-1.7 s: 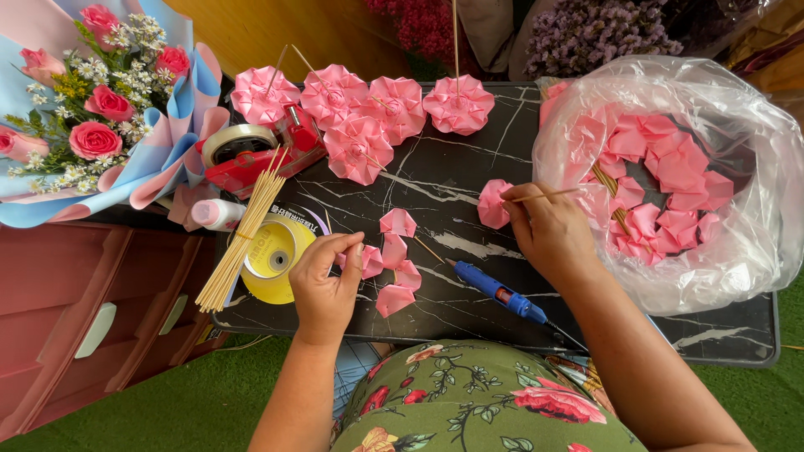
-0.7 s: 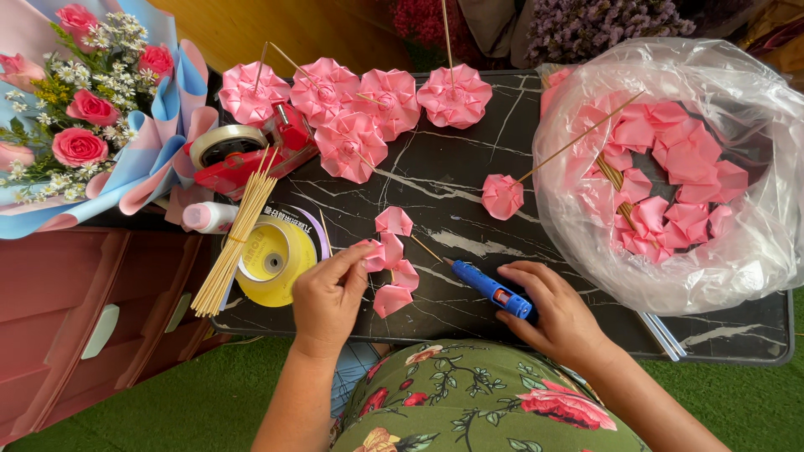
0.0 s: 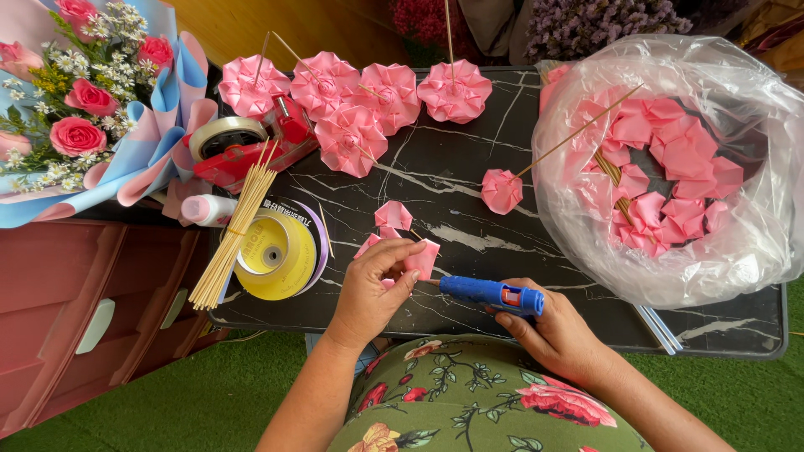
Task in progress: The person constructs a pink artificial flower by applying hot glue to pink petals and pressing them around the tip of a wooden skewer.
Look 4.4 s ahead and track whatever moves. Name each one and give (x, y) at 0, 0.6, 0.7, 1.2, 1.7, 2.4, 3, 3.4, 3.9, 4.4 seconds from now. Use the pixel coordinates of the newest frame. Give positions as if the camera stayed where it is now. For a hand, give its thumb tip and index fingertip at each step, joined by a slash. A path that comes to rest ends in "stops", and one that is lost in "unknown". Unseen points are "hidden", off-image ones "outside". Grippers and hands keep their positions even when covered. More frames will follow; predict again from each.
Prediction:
pink ribbon flower on wooden skewer: (501, 191) (501, 191) (501, 191) (501, 191) (501, 191) (491, 194) (449, 265) stops
blue hot glue gun: (490, 294) (493, 287) (495, 284) (507, 271) (489, 276) (481, 283) stops
pink ribbon petal: (422, 259) (423, 262) (423, 263) (426, 269) (375, 241) (376, 254) (426, 261) (430, 262) (433, 260) hidden
left hand: (417, 272)/(424, 245) (419, 276)/(428, 248) (420, 277)/(426, 248) (423, 282)/(423, 252) (371, 261)/(361, 236) (376, 267)/(365, 241) (427, 282)/(436, 277) (426, 281)/(439, 275) (448, 280)/(440, 263) (449, 282)/(444, 261)
right hand: (501, 315)/(493, 301) (503, 309)/(501, 295) (506, 306)/(504, 290) (520, 290)/(516, 285) (491, 303)/(496, 270) (506, 178)/(506, 175) (479, 253)/(466, 257) (481, 254)/(467, 259) (479, 262)/(465, 266) (475, 279)/(459, 279)

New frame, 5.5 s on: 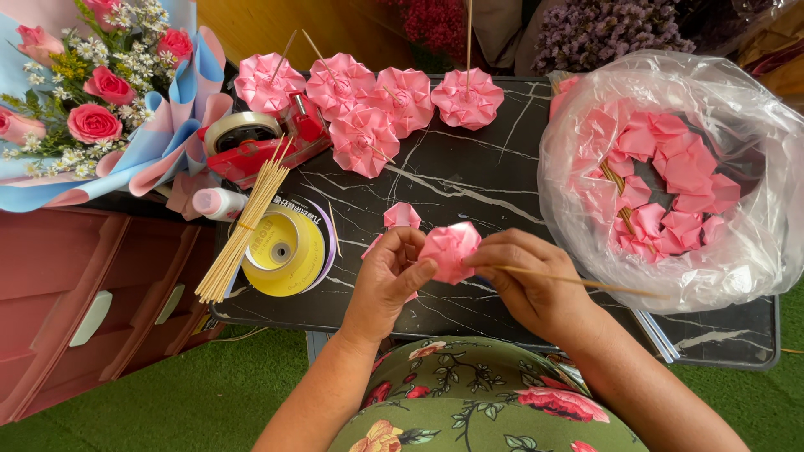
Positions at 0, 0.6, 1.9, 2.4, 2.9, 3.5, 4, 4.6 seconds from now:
pink ribbon flower on wooden skewer: (451, 252) (437, 248) (431, 250) (447, 271) (449, 276) (442, 257) (449, 252) (458, 261)
left hand: (441, 266)/(432, 250) (461, 270)/(450, 248) (410, 244)/(415, 248) (437, 264)/(432, 271) (439, 269)/(436, 275) (418, 252)/(422, 258) (426, 250)/(427, 256) (432, 258)/(440, 260)
right hand: (480, 264)/(467, 261) (472, 257)/(458, 256) (487, 251)/(484, 228) (459, 253)/(456, 266) (458, 272)/(456, 279) (472, 260)/(463, 230) (453, 283)/(463, 217) (469, 283)/(469, 235)

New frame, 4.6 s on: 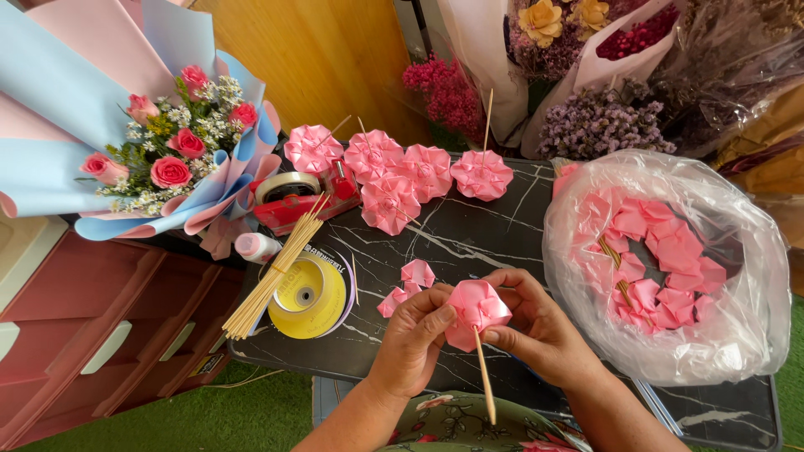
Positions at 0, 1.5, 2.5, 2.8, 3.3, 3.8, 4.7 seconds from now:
pink ribbon flower on wooden skewer: (474, 314) (500, 254) stops
blue hot glue gun: (504, 330) (504, 330) (514, 351) (503, 357) (503, 357) (519, 344) (513, 345)
pink ribbon petal: (392, 301) (395, 303) (433, 314) (443, 317) (444, 318) (443, 321) (391, 302)
left hand: (451, 309)/(458, 312) (399, 304)/(401, 294) (424, 313)/(435, 299) (434, 316)/(447, 304) (435, 319)/(448, 306) (437, 320)/(448, 309) (383, 310)/(379, 285)
right hand: (483, 334)/(485, 291) (554, 299)/(569, 266) (515, 373)/(511, 350) (505, 377)/(499, 358) (506, 377)/(506, 360) (520, 364)/(520, 353) (551, 375)/(525, 318)

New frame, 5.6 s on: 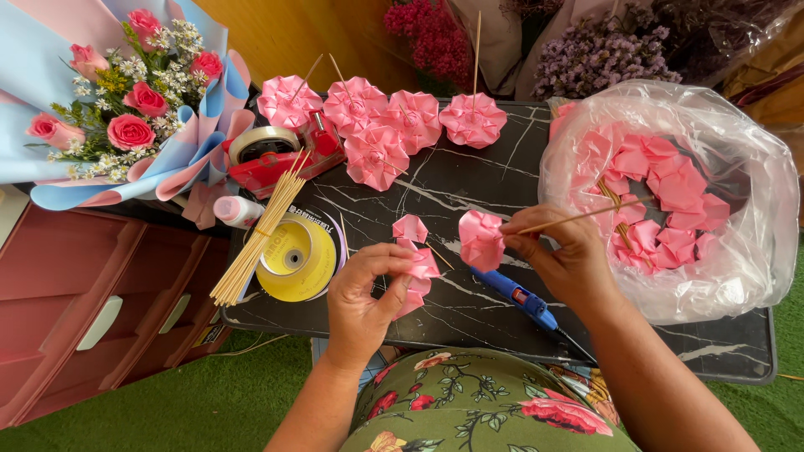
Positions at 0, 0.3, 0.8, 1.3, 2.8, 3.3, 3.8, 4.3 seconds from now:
pink ribbon flower on wooden skewer: (482, 240) (465, 263) (470, 266) (467, 265) (452, 252) (450, 253) (446, 263) (445, 254)
pink ribbon petal: (421, 265) (436, 268) (447, 271) (449, 272) hidden hidden hidden hidden
left hand: (417, 272)/(414, 265) (441, 288)/(446, 284) (442, 291)/(458, 287) (463, 284)/(456, 271) (462, 274)/(450, 261) (448, 260)/(441, 260) (442, 252)/(440, 259) (464, 279)/(437, 241)
right hand: (504, 237)/(503, 231) (489, 260)/(488, 257) (490, 264)/(488, 261) (491, 265)/(487, 263) (475, 263)/(469, 258) (476, 265)/(467, 261) (475, 277)/(461, 269) (481, 266)/(474, 256)

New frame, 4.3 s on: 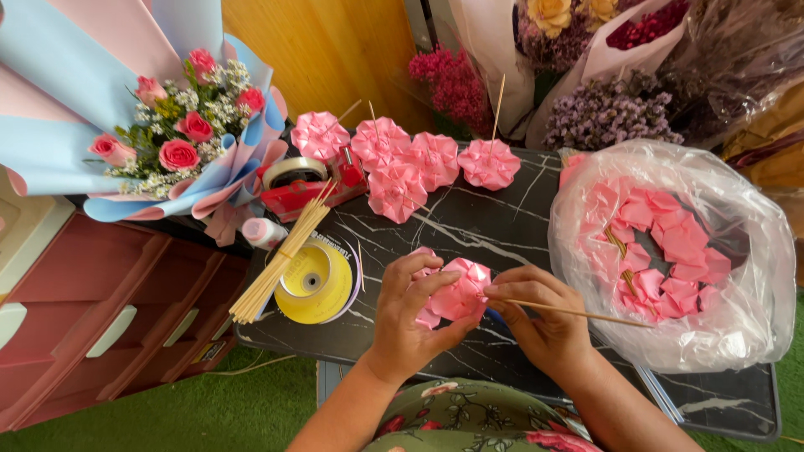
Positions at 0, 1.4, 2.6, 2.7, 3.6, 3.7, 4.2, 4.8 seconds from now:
pink ribbon flower on wooden skewer: (461, 289) (483, 300) (476, 316) (474, 308) (609, 293) (611, 292) (515, 264) (515, 265)
left hand: (477, 314)/(455, 275) (471, 296)/(476, 297) (497, 326)/(492, 301) (501, 354)/(478, 265) (420, 308)/(427, 305) (413, 307)/(420, 304) (405, 291)/(403, 283) (411, 288)/(414, 285)
right hand: (495, 302)/(489, 292) (512, 325)/(497, 321) (498, 334)/(481, 324) (506, 329)/(490, 320) (622, 266)/(611, 249) (627, 271)/(604, 249) (523, 261)/(529, 263) (567, 348)/(558, 310)

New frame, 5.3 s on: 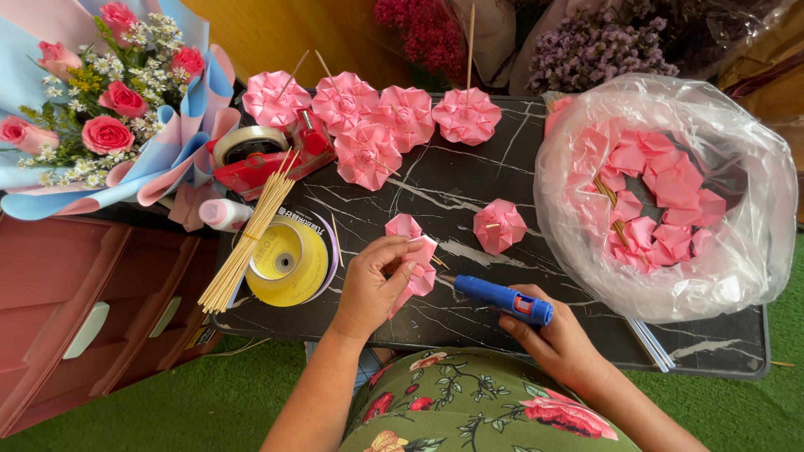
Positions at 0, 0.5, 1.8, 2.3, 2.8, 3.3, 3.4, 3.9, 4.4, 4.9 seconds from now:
pink ribbon flower on wooden skewer: (499, 226) (499, 226) (499, 226) (499, 226) (470, 253) (455, 279) (456, 279) (459, 275) (459, 273) (450, 278)
pink ribbon petal: (420, 251) (431, 260) (417, 260) (401, 259) (419, 268) (433, 278) (434, 278) (434, 279) (434, 278) (433, 289)
left hand: (415, 262)/(424, 245) (424, 270)/(436, 251) (415, 277)/(415, 250) (397, 267)/(396, 250) (414, 280)/(416, 276) (431, 294)/(446, 297) (432, 297)/(447, 299) (436, 301)/(448, 301) (440, 304)/(450, 303) (453, 297)/(437, 275)
right hand: (504, 320)/(501, 300) (496, 321)/(495, 304) (499, 302)/(502, 279) (510, 241)/(514, 208) (495, 253)/(491, 251) (480, 276)/(471, 273) (481, 275)/(472, 272) (485, 272)/(476, 269) (487, 273)/(474, 268) (487, 288)/(466, 279)

